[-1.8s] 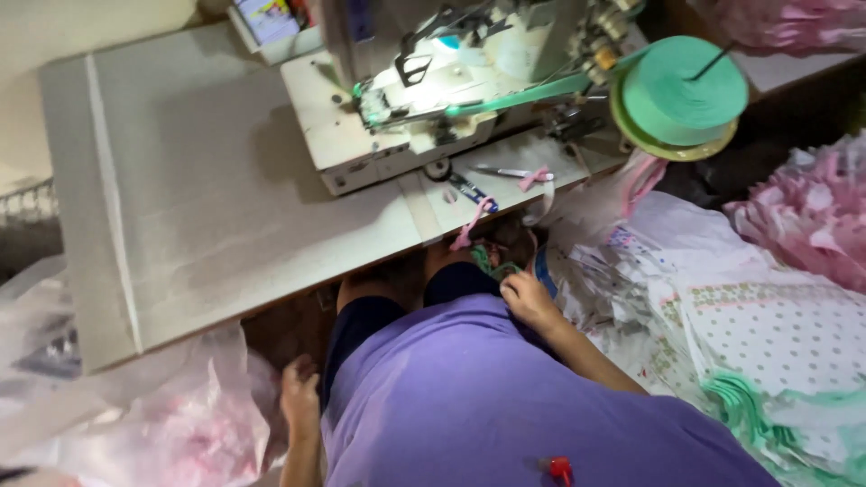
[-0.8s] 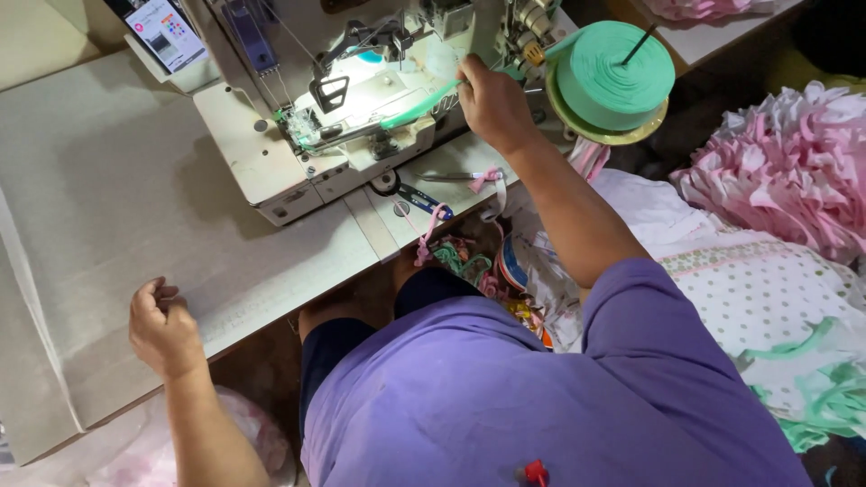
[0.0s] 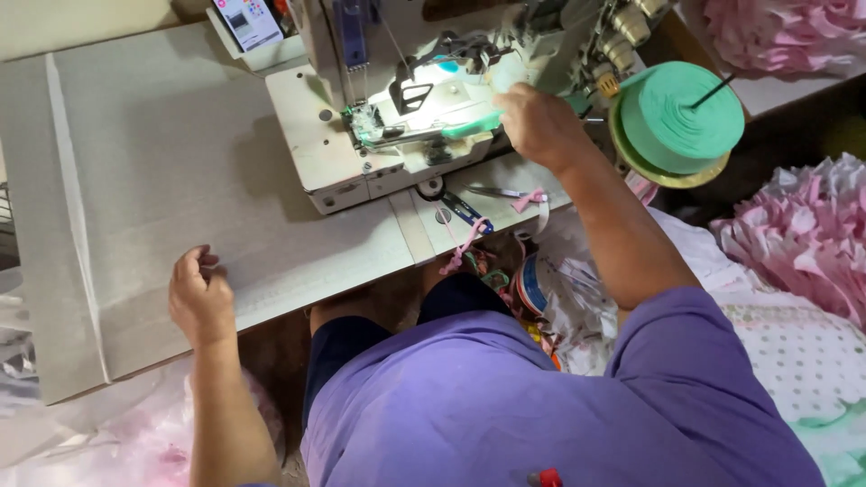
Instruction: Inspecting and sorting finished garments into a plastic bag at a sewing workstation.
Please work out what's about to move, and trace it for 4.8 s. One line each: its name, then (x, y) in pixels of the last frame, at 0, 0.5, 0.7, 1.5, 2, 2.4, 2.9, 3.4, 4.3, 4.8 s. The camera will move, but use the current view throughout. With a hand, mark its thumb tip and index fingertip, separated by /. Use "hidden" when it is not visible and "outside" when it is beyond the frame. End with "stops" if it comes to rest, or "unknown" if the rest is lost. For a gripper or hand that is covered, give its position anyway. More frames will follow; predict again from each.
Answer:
green binding tape strip: (495, 120) (495, 122) (494, 121) (517, 115) (517, 115) (517, 115) (517, 115) (532, 112) (534, 110) (518, 112)
right hand: (505, 114)/(509, 109) (504, 119)/(511, 123) (500, 123)/(507, 119) (477, 210)/(477, 202) (464, 242)/(457, 240) (471, 230)/(465, 230) (472, 163)/(475, 168) (454, 124)/(462, 128) (457, 120)/(465, 129) (458, 210)/(460, 207)

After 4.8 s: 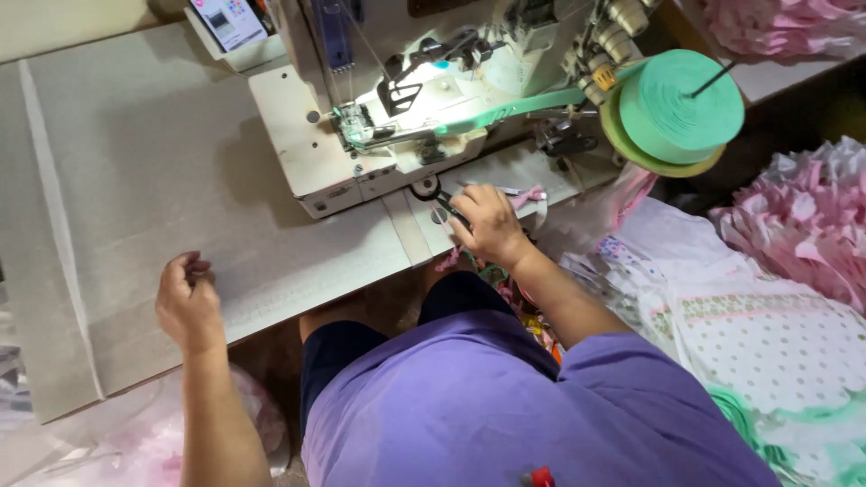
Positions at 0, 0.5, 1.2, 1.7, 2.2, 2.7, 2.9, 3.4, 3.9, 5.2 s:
metal tweezers: (495, 188) (495, 188) (495, 188) (495, 188) (495, 188) (495, 188) (495, 188) (495, 188) (495, 188) (384, 167)
left hand: (205, 275)/(200, 254) (222, 110)/(212, 78) outside outside (190, 204)/(153, 175) (238, 73)/(220, 34) (255, 34)/outside (257, 25)/outside (198, 179)/(162, 151) (179, 277)/(140, 259)
right hand: (456, 211)/(458, 207) (451, 202)/(454, 194) (450, 178)/(447, 173) (451, 179)/(447, 174) (457, 193)/(455, 190) (455, 193)/(455, 190) (458, 187)/(453, 182) (457, 184)/(451, 181) (463, 196)/(459, 191) (414, 193)/(397, 167)

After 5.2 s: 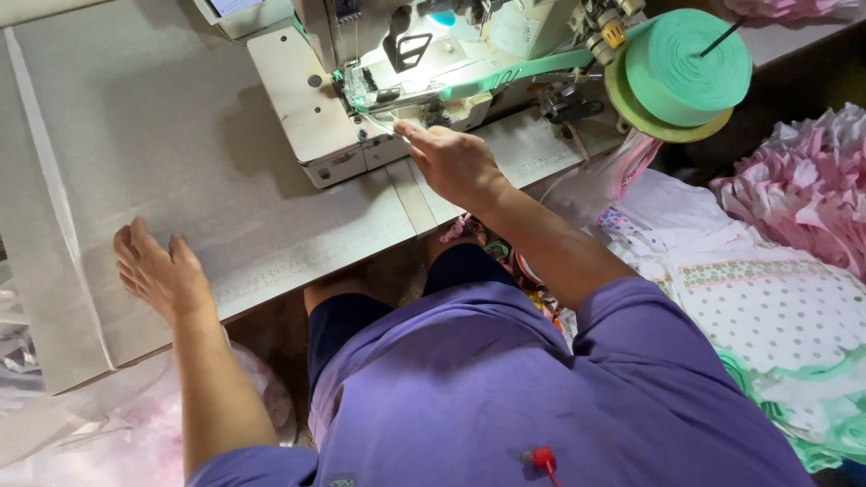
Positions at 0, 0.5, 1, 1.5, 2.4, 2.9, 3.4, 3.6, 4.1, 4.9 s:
metal tweezers: (383, 126) (384, 123) (382, 123) (517, 173) (570, 106) stops
blue thread snips: (462, 169) (462, 169) (462, 169) (462, 169) (462, 169) (470, 135) (490, 143) stops
stack of white green-trimmed garments: (771, 331) (771, 331) (771, 331) (771, 331) (771, 331) (771, 331) (771, 331) (771, 331) (764, 339) (665, 254)
left hand: (178, 240)/(138, 222) (177, 241)/(134, 222) (173, 238)/(133, 221) (179, 239)/(141, 220) (182, 229)/(149, 213) (202, 218)/(175, 201) (344, 192)/(347, 169) (356, 215)/(365, 195) (386, 250)/(405, 240) (524, 365)/(528, 356)
right hand: (415, 150)/(397, 122) (418, 141)/(398, 116) (428, 144)/(397, 117) (524, 184)/(521, 175) (560, 140)/(566, 131) (496, 149)/(495, 145) (723, 288)/(739, 276) (793, 335)/(813, 360) (814, 382)/(833, 431) (731, 208)/(706, 160)

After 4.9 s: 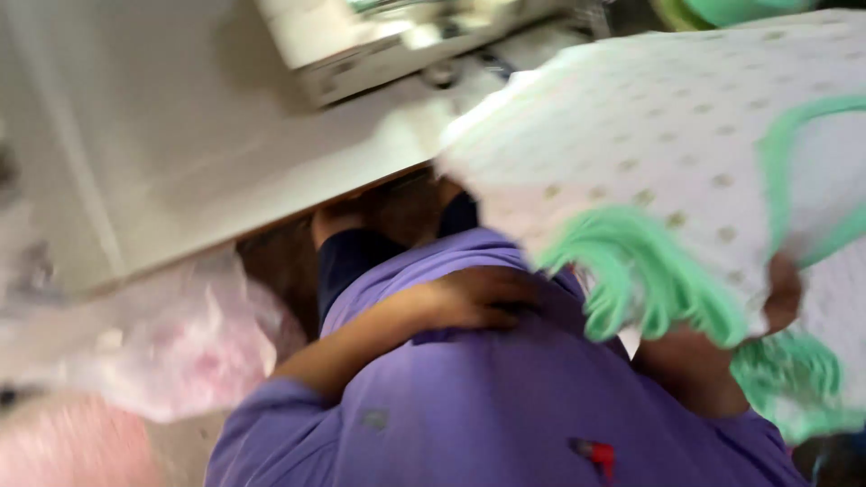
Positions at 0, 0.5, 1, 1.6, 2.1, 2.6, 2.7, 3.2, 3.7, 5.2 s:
stack of white green-trimmed garments: (677, 183) (143, 191) (92, 196) (79, 183) stops
white dotted green-trimmed garment: hidden hidden hidden hidden (58, 182) (27, 137) (160, 107) (336, 130) (344, 111) (303, 58)
left hand: (520, 307)/(526, 300) (132, 245)/(124, 214) (112, 223)/(102, 196) (181, 218)/(167, 213) (169, 214)/(162, 217) outside (114, 29)/(121, 18) (341, 57)/(325, 16) (309, 140)/(307, 107) (282, 136)/(303, 87)
right hand: (752, 105)/(727, 54) (214, 118)/(206, 101) (250, 148)/(233, 141) (211, 171)/(180, 151) (207, 162)/(174, 135) (231, 142)/(219, 128) (303, 123)/(293, 114) (421, 112)/(419, 124) (416, 112)/(416, 121) (381, 99)/(368, 68)

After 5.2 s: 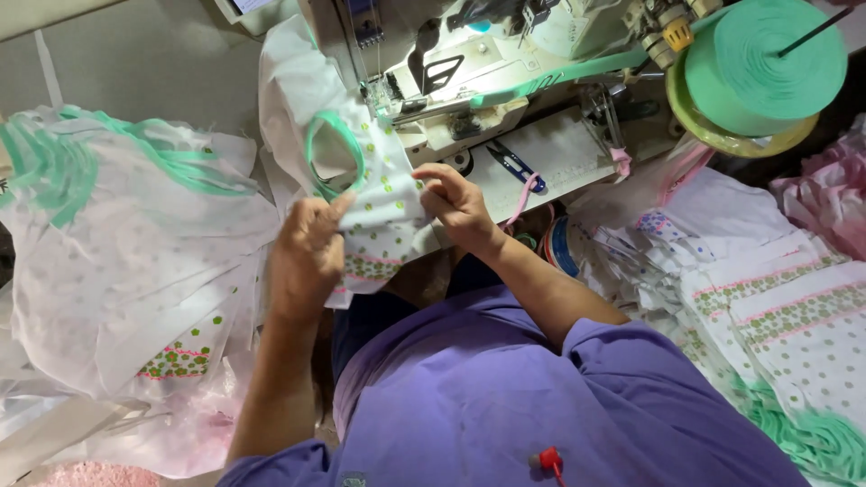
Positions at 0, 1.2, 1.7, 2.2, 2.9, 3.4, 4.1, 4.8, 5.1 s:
white dotted green-trimmed garment: (352, 169) (265, 138) (264, 113) stops
white dotted green-trimmed garment: hidden (123, 271) (123, 276) (122, 277) (379, 233) (373, 226) (357, 196) (343, 177) (328, 162)
left hand: (326, 235)/(350, 195) (215, 314)/(203, 294) (228, 306)/(216, 304) (204, 337)/(198, 339) (350, 143)/(352, 142) (388, 147)/(365, 112) (290, 137)/(265, 122) (360, 261)/(371, 216) (313, 204)/(339, 177)
right hand: (420, 198)/(410, 172) (251, 183)/(255, 183) (262, 258)/(244, 238) (246, 248)/(240, 224) (432, 216)/(428, 219) (449, 202)/(447, 209) (428, 213)/(431, 220) (432, 231)/(423, 201) (414, 193)/(402, 175)

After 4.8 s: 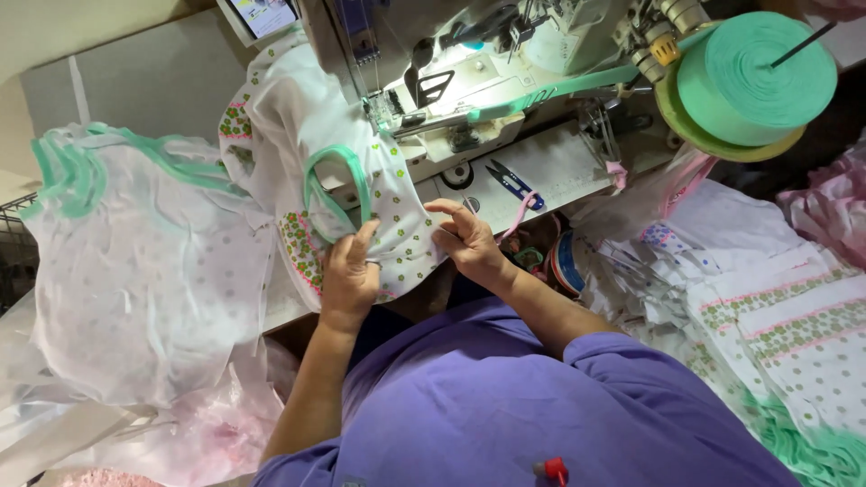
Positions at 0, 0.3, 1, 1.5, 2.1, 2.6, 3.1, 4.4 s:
white dotted green-trimmed garment: (349, 183) (333, 168) (277, 144) (275, 127) stops
white dotted green-trimmed garment: (149, 264) (149, 264) (149, 264) (142, 270) (171, 278) (368, 249) (373, 218) (349, 179)
left hand: (364, 266)/(376, 221) (320, 209)/(345, 183) (303, 216)/(299, 182) (234, 301)/(236, 297) (239, 192)/(235, 199) (388, 183)/(379, 151) (371, 208)/(371, 185) (319, 260)/(327, 230)
right hand: (434, 236)/(425, 207) (417, 199)/(405, 181) (336, 182)/(329, 167) (249, 237)/(234, 241) (342, 245)/(327, 227) (444, 223)/(443, 232) (442, 214)/(445, 220) (421, 203)/(416, 182)

